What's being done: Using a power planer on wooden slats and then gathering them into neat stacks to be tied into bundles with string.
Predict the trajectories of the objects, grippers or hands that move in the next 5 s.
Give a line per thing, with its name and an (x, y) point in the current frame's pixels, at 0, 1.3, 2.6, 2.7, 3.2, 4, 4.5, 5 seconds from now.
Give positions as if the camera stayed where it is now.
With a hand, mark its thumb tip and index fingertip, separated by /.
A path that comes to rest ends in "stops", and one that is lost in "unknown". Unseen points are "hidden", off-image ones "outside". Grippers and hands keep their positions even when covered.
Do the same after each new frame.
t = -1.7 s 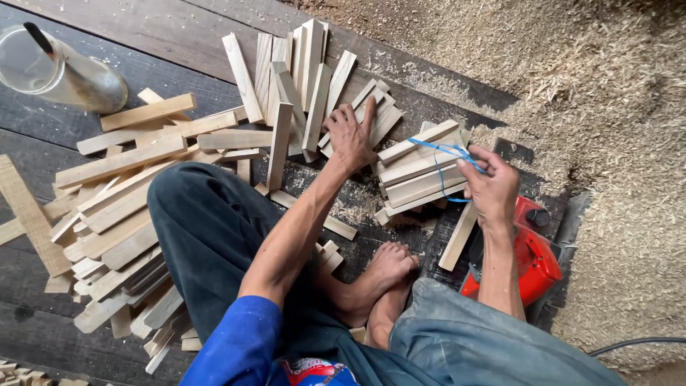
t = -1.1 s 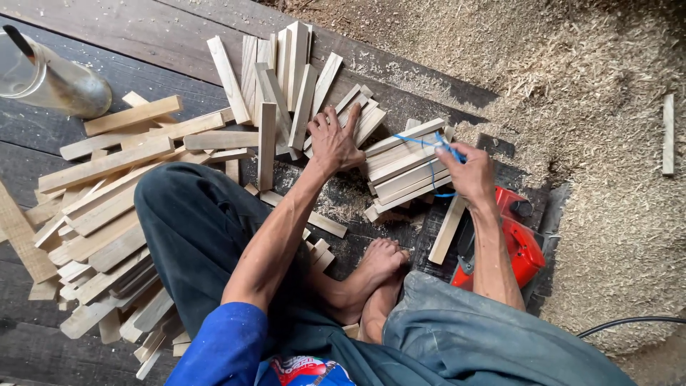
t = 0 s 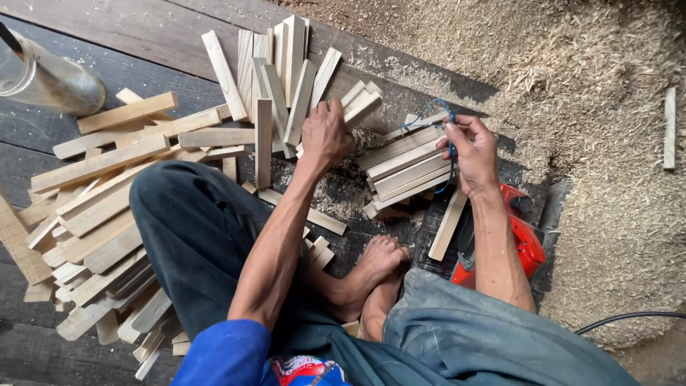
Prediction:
blue plastic string: (444, 121) (428, 134) (426, 138) (426, 138) (425, 140) (427, 137) (437, 130) (425, 136)
handful of pale wooden slats: (347, 113) (406, 158) hidden hidden hidden hidden hidden hidden
handful of pale wooden slats: (289, 71) (289, 71) (338, 105) (344, 104) (323, 121) (351, 126) (370, 174) (400, 167)
left hand: (338, 134)/(335, 113) (412, 163)/(405, 152) (344, 141)/(333, 93) (349, 131)/(330, 82) (343, 137)/(289, 109) (351, 135)/(338, 92) (377, 191)/(379, 178) (439, 184)/(439, 152)
right hand: (449, 125)/(450, 120) (445, 141)/(444, 134) (444, 145)/(444, 138) (445, 146)/(445, 138) (444, 146)/(444, 139) (446, 142)/(445, 137) (451, 136)/(450, 131) (446, 146)/(445, 138)

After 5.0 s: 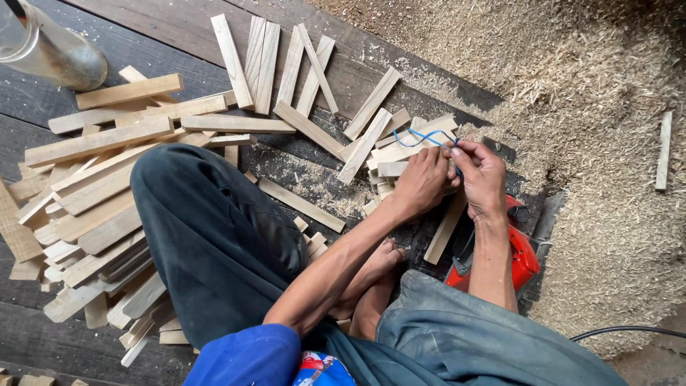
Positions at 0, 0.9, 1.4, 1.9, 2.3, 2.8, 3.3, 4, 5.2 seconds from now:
blue plastic string: (434, 138) (430, 140) (436, 138) (433, 136) (431, 140) (425, 135) (414, 136) (427, 139) (427, 140)
few pale wooden slats: (370, 120) (364, 135) (350, 123) (400, 162) (413, 151) (410, 130) (410, 128) (412, 130) hidden
bunch of narrow wooden slats: (305, 73) (305, 73) (305, 73) (305, 73) (305, 73) (305, 73) (305, 73) (305, 73) (331, 102)
left hand: (442, 188)/(444, 156) (360, 151)/(349, 129) (334, 154)/(333, 140) (368, 201)/(372, 195) (413, 172)/(400, 150) (408, 160)/(391, 131) (373, 139)/(373, 135) (357, 115)/(339, 100) (350, 134)/(307, 97)
right hand: (454, 150)/(453, 142) (454, 152)/(452, 146) (457, 150)/(456, 143) (449, 150)/(449, 143) (443, 152)/(444, 145) (442, 150)/(443, 143) (428, 153)/(430, 146) (433, 156)/(440, 142) (439, 156)/(444, 144)

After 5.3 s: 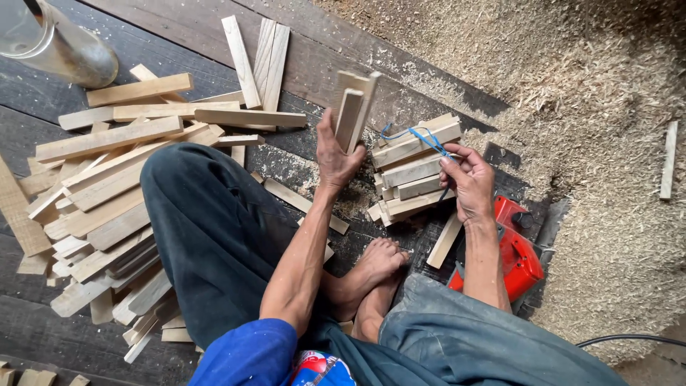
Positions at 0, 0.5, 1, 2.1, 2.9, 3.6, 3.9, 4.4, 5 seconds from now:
blue plastic string: (431, 140) (434, 136) (445, 131) (429, 135) stops
bunch of narrow wooden slats: (353, 110) (339, 120) (379, 175) (407, 168) (407, 168) hidden hidden hidden hidden
single short wooden slat: hidden (363, 135) (349, 150) (351, 165) (423, 187) (420, 196) stops
three pale wooden slats: (259, 63) (259, 63) (259, 63) (259, 63) (259, 63) (262, 60) (262, 58) (291, 50) (344, 55)
left hand: (360, 144)/(327, 107) (345, 152)/(350, 134) (355, 206)/(370, 168) (361, 173)/(341, 163) (419, 191)/(426, 178) (279, 104)/(269, 100) (301, 83)/(278, 88) (298, 71)/(270, 21) (352, 63)/(337, 52)
right hand: (443, 159)/(450, 146) (448, 144)/(452, 139) (456, 136)/(456, 134) (444, 147)/(442, 142) (447, 145)/(445, 142) (447, 151)/(445, 148) (450, 156)/(449, 148) (450, 155)/(450, 146) (444, 151)/(446, 145)

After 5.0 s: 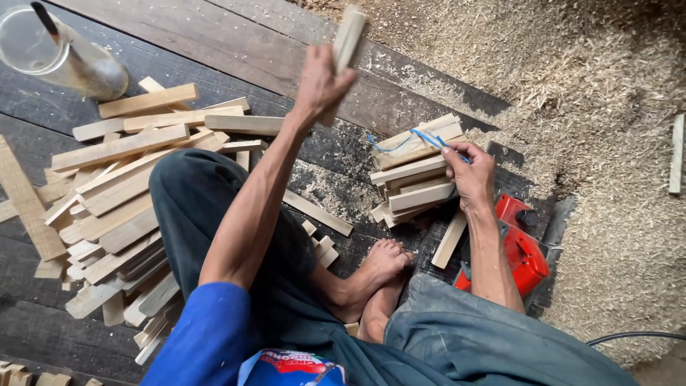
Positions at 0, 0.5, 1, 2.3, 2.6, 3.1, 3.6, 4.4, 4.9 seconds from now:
bundle of wooden slats: (418, 169) (418, 169) (418, 169) (418, 169) (418, 169) (418, 169) (438, 171) (440, 173) (434, 175)
blue plastic string: (432, 139) (429, 139) (420, 143) (436, 151) (425, 151) stops
three pale wooden slats: (343, 62) (407, 185) (404, 179) (428, 196) (428, 196) (428, 196) hidden hidden hidden
left hand: (352, 69)/(337, 59) (409, 197)/(415, 176) (436, 190)/(436, 169) (328, 189)/(328, 183) (324, 170)/(327, 164) (317, 174)/(317, 176) (422, 167)/(426, 127) (444, 160)/(445, 156) (401, 171)/(398, 166)
right hand: (445, 153)/(447, 147) (442, 158)/(444, 153) (437, 161)/(436, 156) (448, 177)/(454, 164) (459, 213)/(469, 203) (414, 229)/(428, 224) (429, 215)/(444, 213) (437, 205)/(447, 202) (434, 210)/(447, 211)

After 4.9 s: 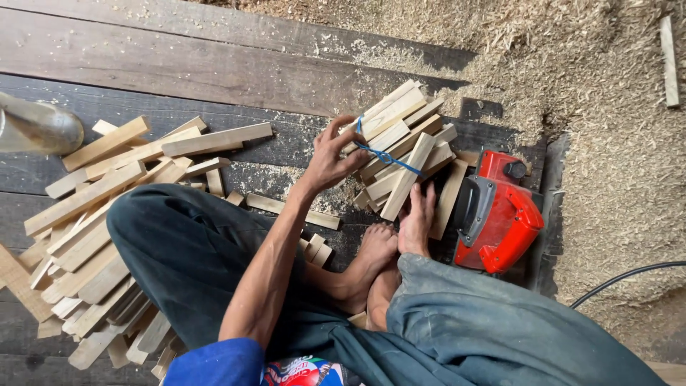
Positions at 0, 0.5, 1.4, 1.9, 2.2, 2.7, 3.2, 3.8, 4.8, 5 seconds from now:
bundle of wooden slats: (398, 149) (396, 146) (399, 134) (398, 133) (404, 135) (401, 138) stops
blue plastic string: (382, 155) (382, 155) (382, 155) (382, 155) (382, 155) (382, 155) (382, 155) (382, 155) (399, 125) (400, 127)
left hand: (368, 152)/(366, 146) (340, 135)/(346, 123) (335, 144)/(324, 129) (337, 141)/(325, 124) (347, 110)/(337, 98) (330, 124)/(323, 111) (344, 182)/(331, 165) (351, 173)/(333, 154) (404, 135)/(395, 134) (421, 145)/(396, 142)
right hand: (415, 182)/(432, 179) (382, 210)/(386, 203) (441, 58)/(418, 55) (445, 61)/(425, 53) (449, 83)/(432, 81) (466, 84)/(441, 75) (474, 97)/(443, 88) (464, 105)/(447, 91) (420, 174)/(422, 175) (418, 173)/(418, 175)

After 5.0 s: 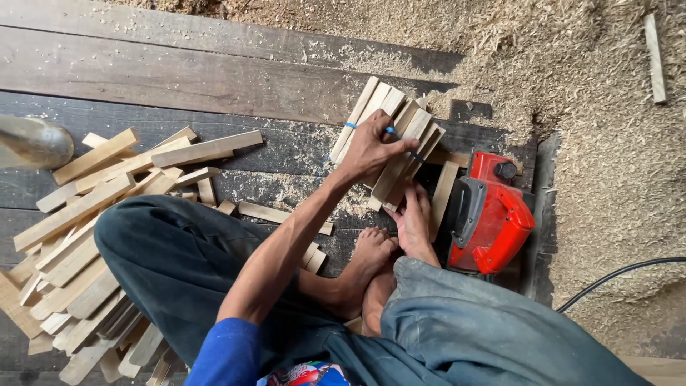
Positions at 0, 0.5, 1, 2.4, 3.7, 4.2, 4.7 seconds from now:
bundle of wooden slats: (389, 143) (386, 143) (351, 136) (207, 59) (208, 56) (208, 56) (219, 54)
blue plastic string: (388, 131) (368, 122) (329, 101) (187, 52) (186, 43) stops
left hand: (410, 148)/(385, 145) (393, 110)/(376, 137) (344, 78)/(343, 112) (164, 55)/(165, 48) (223, 125)/(227, 125) (152, 68)/(153, 75) (166, 87)/(176, 85)
right hand: (408, 175)/(409, 178) (384, 179)/(390, 174) (379, 184)/(379, 177) (371, 226)/(378, 211) (373, 225)/(379, 211) (377, 225)/(380, 212) (379, 224)/(379, 211)

